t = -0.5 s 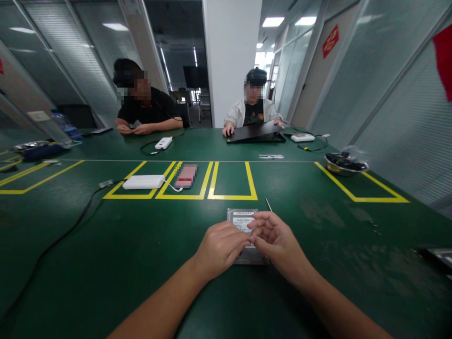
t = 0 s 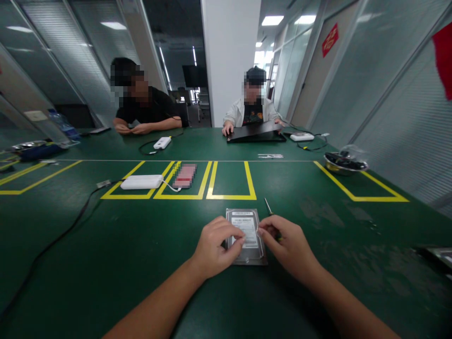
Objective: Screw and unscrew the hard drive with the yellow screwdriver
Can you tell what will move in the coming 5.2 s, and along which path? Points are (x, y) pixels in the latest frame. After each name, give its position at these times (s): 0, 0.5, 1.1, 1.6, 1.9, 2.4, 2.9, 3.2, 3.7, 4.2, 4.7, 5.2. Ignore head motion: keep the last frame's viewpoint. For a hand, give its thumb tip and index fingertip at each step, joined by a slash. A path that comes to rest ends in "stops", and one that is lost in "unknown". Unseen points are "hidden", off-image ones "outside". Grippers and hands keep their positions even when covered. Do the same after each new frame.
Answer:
yellow and black screwdriver: (271, 213) (271, 213) (271, 213) (271, 213) (271, 213) (271, 213) (271, 213) (271, 213) (276, 217) (301, 208) (308, 227) (299, 234)
left hand: (243, 239)/(246, 241) (240, 244)/(243, 250) (256, 258)/(264, 258) (265, 267)/(271, 267) (266, 271)/(271, 274) (268, 266)/(271, 270) (267, 265)/(268, 266) (268, 264)/(269, 266) (267, 264)/(269, 266) (267, 265)/(267, 265) (264, 265)/(269, 268) (269, 267)/(269, 267)
right hand: (260, 230)/(259, 231) (263, 238)/(260, 240) (264, 234)/(262, 238) (267, 229)/(264, 233) (266, 229)/(264, 232) (274, 230)/(274, 220) (272, 232)/(272, 220) (272, 232)/(273, 220) (278, 229)/(272, 219) (300, 203)/(308, 192) (299, 223)/(318, 201) (285, 233)/(295, 211)

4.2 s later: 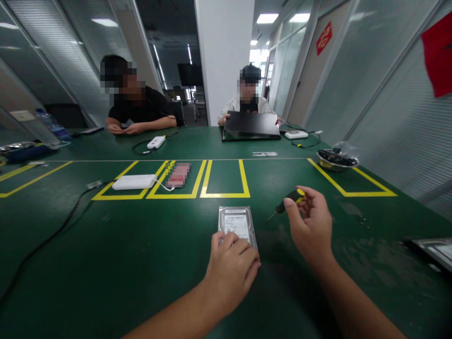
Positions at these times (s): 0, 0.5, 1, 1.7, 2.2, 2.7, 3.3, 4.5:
yellow and black screwdriver: (285, 203) (284, 221) (274, 227) (271, 230) (273, 230) (272, 232) hidden hidden
right hand: (288, 200)/(297, 188) (286, 219)/(304, 196) (273, 229)/(281, 207) (271, 233)/(274, 210) (272, 232)/(273, 213) (281, 236)/(274, 217) (278, 242)/(272, 224) (273, 243)/(276, 226)

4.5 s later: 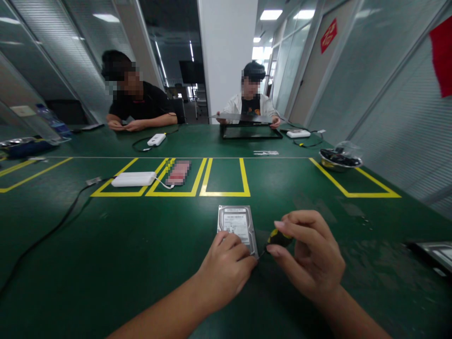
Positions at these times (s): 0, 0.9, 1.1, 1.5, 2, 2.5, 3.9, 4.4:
right hand: (274, 244)/(277, 226) (275, 239)/(275, 222) (278, 238)/(276, 220) (266, 243)/(278, 229) (266, 238)/(271, 223) (270, 242)/(272, 224) stops

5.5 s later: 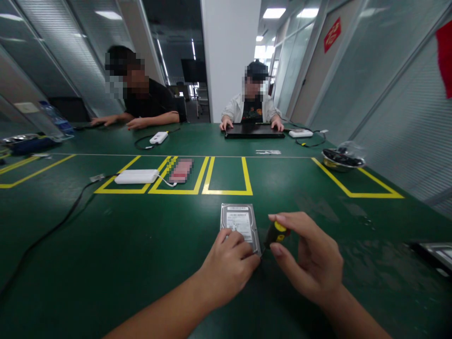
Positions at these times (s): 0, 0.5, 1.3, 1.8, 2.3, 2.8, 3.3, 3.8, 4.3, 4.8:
left hand: (257, 260)/(257, 260) (257, 260)/(258, 258) (257, 261)/(259, 259) (257, 261)/(258, 260) (258, 259)/(256, 258) (258, 259)/(257, 258) (257, 257)/(263, 251) (258, 259)/(263, 253) stops
right hand: (276, 244)/(276, 220) (278, 242)/(283, 219) (284, 242)/(279, 218) (285, 241)/(280, 220) (287, 241)/(280, 218) (288, 240)/(278, 219) (281, 245)/(275, 222) (281, 245)/(277, 224) (283, 245)/(277, 224) (288, 246)/(280, 224)

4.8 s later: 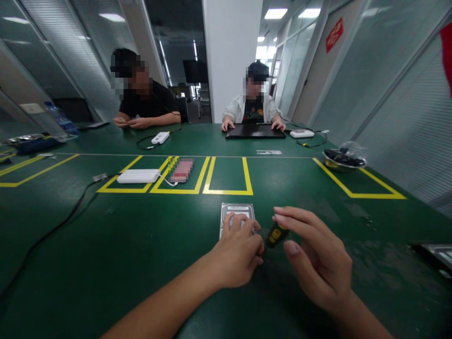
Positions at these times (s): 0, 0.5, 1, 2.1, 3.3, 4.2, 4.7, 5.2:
yellow and black screwdriver: (274, 237) (274, 240) (275, 240) (274, 239) (271, 208) (262, 198) (267, 201) (267, 201)
left hand: (258, 259)/(260, 254) (259, 257)/(262, 252) (259, 258)/(261, 251) (254, 262)/(257, 239) (250, 262)/(248, 238) (254, 259)/(244, 234) (220, 219)/(220, 212) (216, 219)/(225, 217)
right hand: (287, 244)/(279, 222) (280, 245)/(278, 225) (282, 247)/(280, 223) (272, 242)/(278, 220) (273, 211)/(272, 206) (262, 209)/(262, 204) (266, 212)/(265, 204) (258, 225)/(258, 214)

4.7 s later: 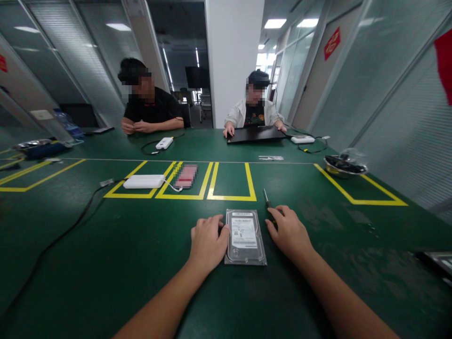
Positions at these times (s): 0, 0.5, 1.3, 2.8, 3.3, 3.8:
left hand: (226, 225)/(225, 219) (222, 226)/(230, 224) (235, 229)/(237, 221) (242, 232)/(240, 218) (236, 233)/(233, 219) (238, 240)/(236, 220)
right hand: (270, 219)/(268, 211) (263, 232)/(262, 221) (258, 237)/(261, 219) (263, 232)/(265, 219) (257, 234)/(265, 219) (255, 238)/(256, 219)

